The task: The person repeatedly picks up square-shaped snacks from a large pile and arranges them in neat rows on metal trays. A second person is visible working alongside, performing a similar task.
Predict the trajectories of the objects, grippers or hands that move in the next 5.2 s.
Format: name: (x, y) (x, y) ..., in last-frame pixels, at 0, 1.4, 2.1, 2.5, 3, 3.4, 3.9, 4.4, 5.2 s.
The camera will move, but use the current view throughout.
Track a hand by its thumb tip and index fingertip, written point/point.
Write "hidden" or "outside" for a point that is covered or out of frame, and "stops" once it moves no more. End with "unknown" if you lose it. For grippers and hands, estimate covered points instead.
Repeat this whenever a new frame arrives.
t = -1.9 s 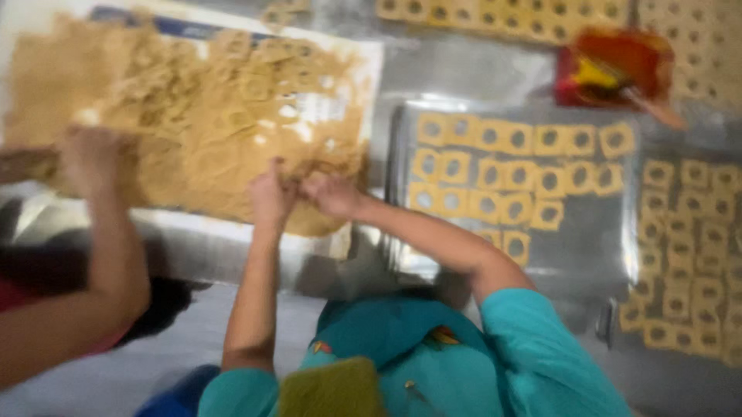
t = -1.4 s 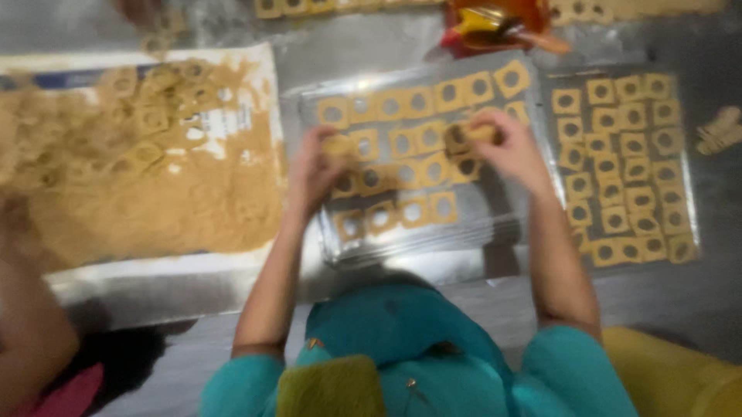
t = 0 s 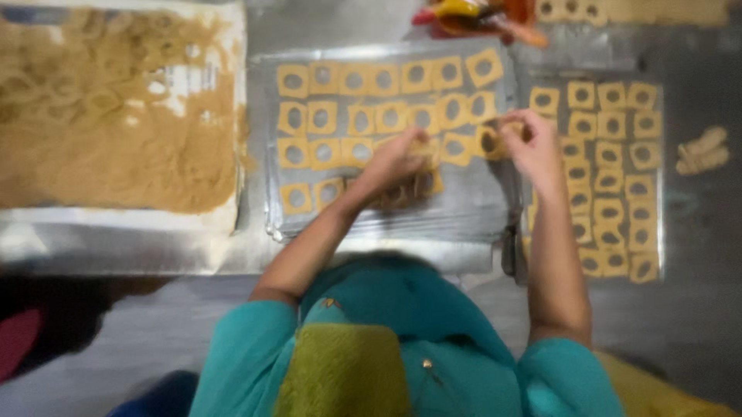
rectangular metal tray: (388, 133) (388, 133) (388, 133) (388, 133) (359, 117) (356, 104) (348, 152) (309, 166) (585, 178)
square snack with hole: (492, 141) (465, 128) stops
square snack with hole: hidden (500, 181) (493, 177) (504, 267) stops
left hand: (426, 158)/(427, 136) (439, 191)/(446, 176) (458, 172)/(468, 150) (260, 187)/(250, 169) (240, 198)/(236, 198) (241, 183)/(237, 184) (243, 257)/(249, 252) (180, 245)/(184, 226) (480, 60)/(480, 63)
right hand: (503, 130)/(504, 121) (501, 163)/(493, 153) (505, 160)/(502, 152) (499, 195)/(505, 188) (477, 182)/(484, 177) (469, 179)/(476, 177) (484, 200)/(490, 192) (424, 235)/(425, 222) (538, 314)/(547, 309)

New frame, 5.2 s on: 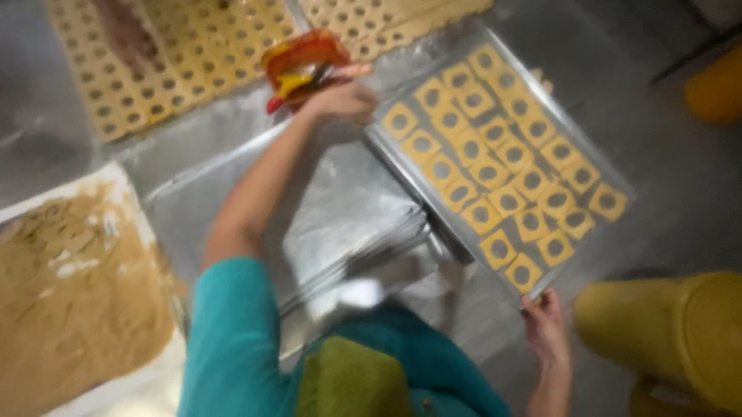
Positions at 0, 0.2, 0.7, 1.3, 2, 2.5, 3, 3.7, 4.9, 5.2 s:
rectangular metal tray: (499, 162) (521, 180) (497, 176) stops
square snack with hole: hidden hidden hidden (253, 193) (233, 175) (238, 179) stops
square snack with hole: hidden hidden hidden hidden hidden (236, 211) (243, 212) (224, 218) (215, 225) (215, 225)
left hand: (367, 108)/(370, 109) (418, 111)/(414, 111) (423, 127)/(430, 116) (202, 208)/(197, 187) (182, 202)/(187, 191) (215, 224)/(209, 205) (228, 241)/(218, 229) (227, 280)/(217, 267) (39, 320)/(60, 318) (80, 323)/(72, 323)
right hand: (525, 297)/(531, 289) (527, 296)/(535, 298) (549, 270)/(556, 258) (236, 188)/(230, 189) (224, 181)/(220, 175) (251, 200)/(244, 188) (261, 210)/(250, 197) (238, 222)/(225, 211) (99, 285)/(91, 283) (129, 288)/(119, 287)

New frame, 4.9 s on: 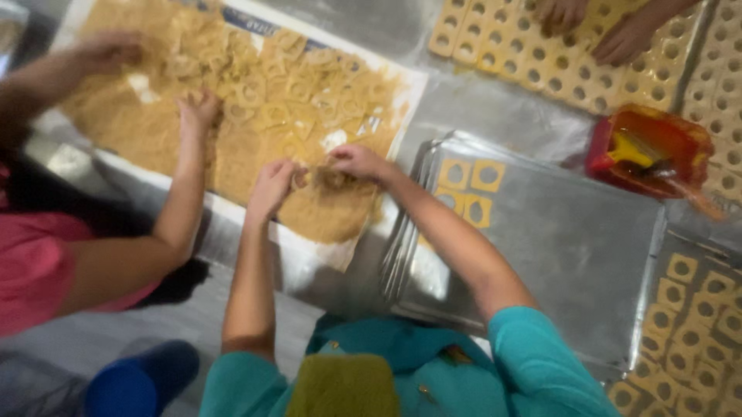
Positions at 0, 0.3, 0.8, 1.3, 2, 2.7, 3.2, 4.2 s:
left hand: (295, 166)/(302, 174) (314, 190)/(308, 185) (275, 174)/(267, 163) (299, 188)/(291, 179) (298, 201)/(286, 189) (304, 174)/(298, 156) (313, 191)/(311, 168) (435, 245)/(444, 224)
right hand: (334, 168)/(327, 161) (350, 187)/(343, 180) (333, 175)/(336, 164) (328, 216)/(319, 197) (317, 185)/(311, 172) (322, 168)/(324, 157) (340, 198)/(338, 180) (501, 226)/(501, 212)

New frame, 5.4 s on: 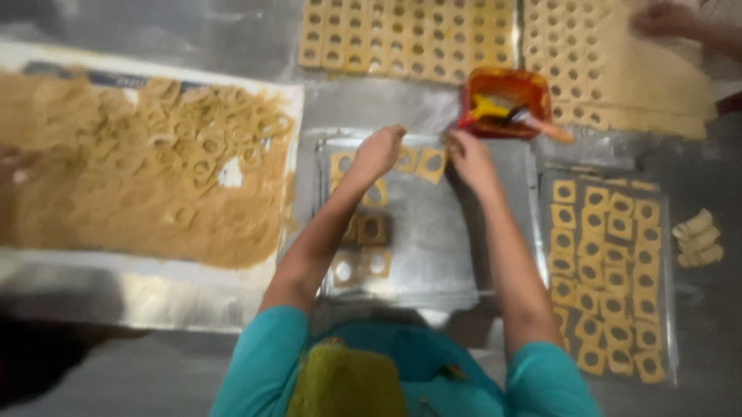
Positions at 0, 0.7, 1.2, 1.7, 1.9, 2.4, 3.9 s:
left hand: (398, 138)/(404, 131) (398, 212)/(400, 203) (401, 213)/(398, 201) (402, 210)/(404, 195) (416, 214)/(423, 201) (421, 215)/(429, 207) (320, 234)/(324, 226)
right hand: (451, 145)/(449, 131) (437, 200)/(438, 185) (446, 203)/(441, 187) (440, 192)/(440, 178) (437, 162)/(441, 148) (436, 161)/(435, 146) (434, 183)/(440, 169)

